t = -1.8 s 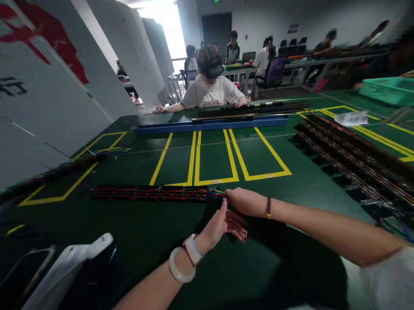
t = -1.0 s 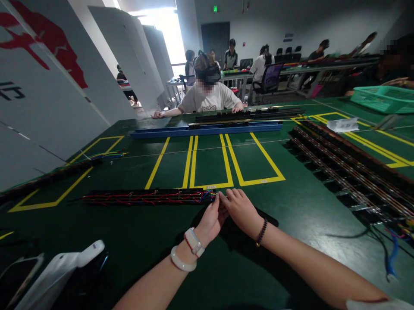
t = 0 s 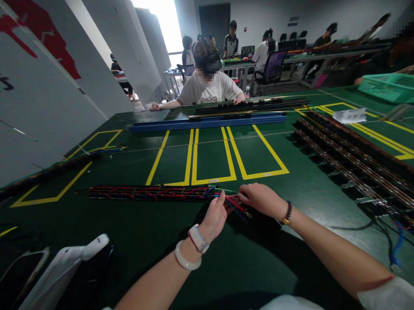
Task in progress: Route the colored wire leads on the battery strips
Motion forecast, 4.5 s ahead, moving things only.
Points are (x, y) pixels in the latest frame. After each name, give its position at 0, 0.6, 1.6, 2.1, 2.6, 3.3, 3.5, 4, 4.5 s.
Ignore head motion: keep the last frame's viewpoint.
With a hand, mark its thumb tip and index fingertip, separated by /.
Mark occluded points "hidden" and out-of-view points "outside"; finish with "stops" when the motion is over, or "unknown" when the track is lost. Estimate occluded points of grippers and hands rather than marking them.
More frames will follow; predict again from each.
left hand: (225, 191)/(231, 195) (226, 195)/(229, 205) (227, 194)/(231, 202) (231, 198)/(233, 205) (228, 196)/(232, 201) (228, 206)/(221, 217) (226, 212)/(215, 222) (222, 207)/(233, 216) (223, 203)/(237, 204)
right hand: (240, 195)/(244, 198) (231, 173)/(237, 173) (236, 209)/(226, 204) (213, 189)/(216, 189) (236, 187)/(234, 178) (241, 183)/(239, 181) (240, 184)/(237, 182) (228, 179)/(223, 174) (226, 203)/(230, 190)

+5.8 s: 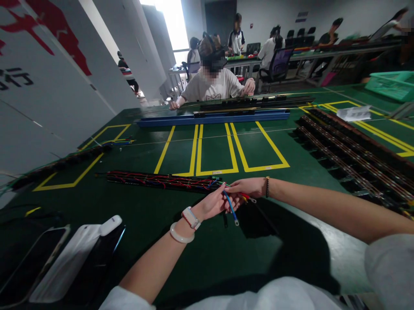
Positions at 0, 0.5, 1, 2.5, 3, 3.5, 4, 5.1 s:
right hand: (223, 188)/(226, 201) (226, 192)/(234, 200) (232, 193)/(230, 193) (239, 172)/(242, 172) (237, 169)/(235, 167) (242, 202)/(231, 197) (221, 183)/(221, 184) (233, 174)/(232, 174)

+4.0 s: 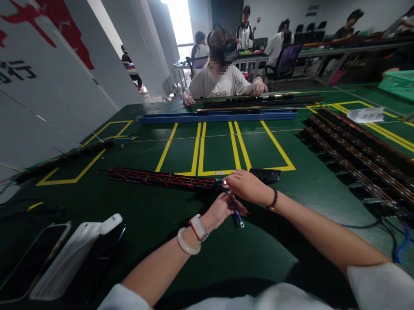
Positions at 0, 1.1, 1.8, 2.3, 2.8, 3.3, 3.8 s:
black battery strip with red wiring and attached black module: (163, 180) (164, 180) (165, 180) (158, 182) (163, 179) (172, 176) (185, 148)
left hand: (234, 191)/(238, 200) (230, 192)/(233, 199) (231, 201)/(223, 218) (232, 208)/(239, 214) unknown
right hand: (224, 187)/(224, 186) (236, 176)/(235, 175) (237, 177)/(235, 176) (208, 222)/(190, 207) (215, 194)/(218, 175) (233, 174)/(236, 172) (233, 140)/(238, 139)

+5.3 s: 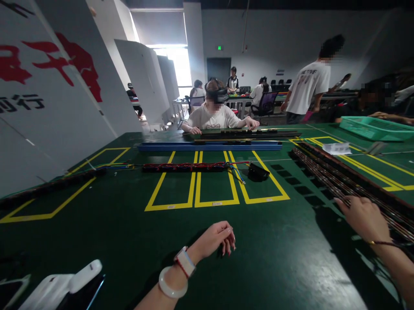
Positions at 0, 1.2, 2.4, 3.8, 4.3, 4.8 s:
black battery strip with copper rails and yellow and blue leads: (333, 183) (183, 249) (190, 230) (183, 235) stops
left hand: (232, 227)/(234, 238) (251, 304)/outside (240, 222)/(244, 225) (241, 230)/(248, 228) (238, 227)/(243, 232) (240, 229)/(248, 235)
right hand: (335, 200)/(343, 198) (208, 249)/(203, 227) (237, 214)/(239, 219) (242, 234)/(244, 236) (242, 241)/(238, 235) (253, 248)/(253, 243)

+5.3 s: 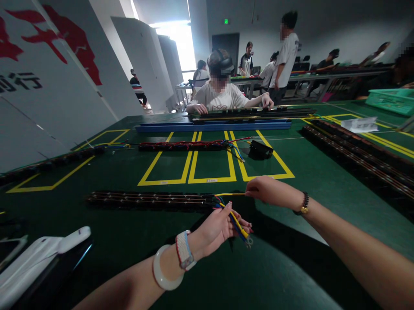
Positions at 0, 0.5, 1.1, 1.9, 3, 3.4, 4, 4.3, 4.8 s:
left hand: (230, 203)/(240, 215) (232, 203)/(242, 217) (233, 205)/(242, 211) (236, 214)/(245, 216) (234, 211)/(231, 231) (234, 220)/(240, 228) (217, 194)/(238, 203) (225, 197)/(241, 205) (232, 204)/(236, 209)
right hand: (247, 194)/(250, 199) (239, 187)/(240, 186) (251, 225)/(257, 227) (184, 190)/(190, 193) (236, 195)/(234, 197) (235, 193)/(234, 195) (237, 192)/(235, 195) (235, 198)/(236, 201) (235, 216)/(246, 220)

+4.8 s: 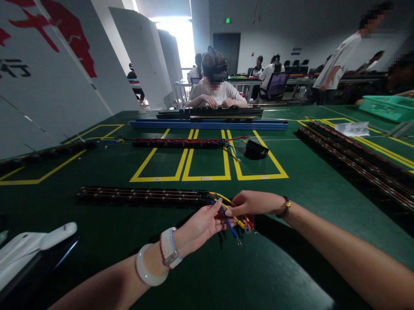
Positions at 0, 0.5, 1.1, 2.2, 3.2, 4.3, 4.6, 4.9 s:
black battery strip with copper rails and yellow and blue leads: (146, 195) (144, 196) (141, 196) (137, 197) (137, 197) (128, 202) (134, 199) (141, 196)
left hand: (224, 203)/(229, 207) (223, 203)/(230, 204) (222, 201)/(232, 201) (223, 203)/(231, 211) (223, 201)/(228, 214) (225, 210)/(233, 225) (224, 207)/(231, 219) (224, 208)/(224, 221)
right hand: (227, 214)/(238, 219) (225, 215)/(231, 222) (229, 211)/(229, 211) (242, 207)/(246, 211) (241, 248)/(228, 237) (174, 200)/(172, 196) (217, 203)/(209, 192) (234, 197)/(231, 190)

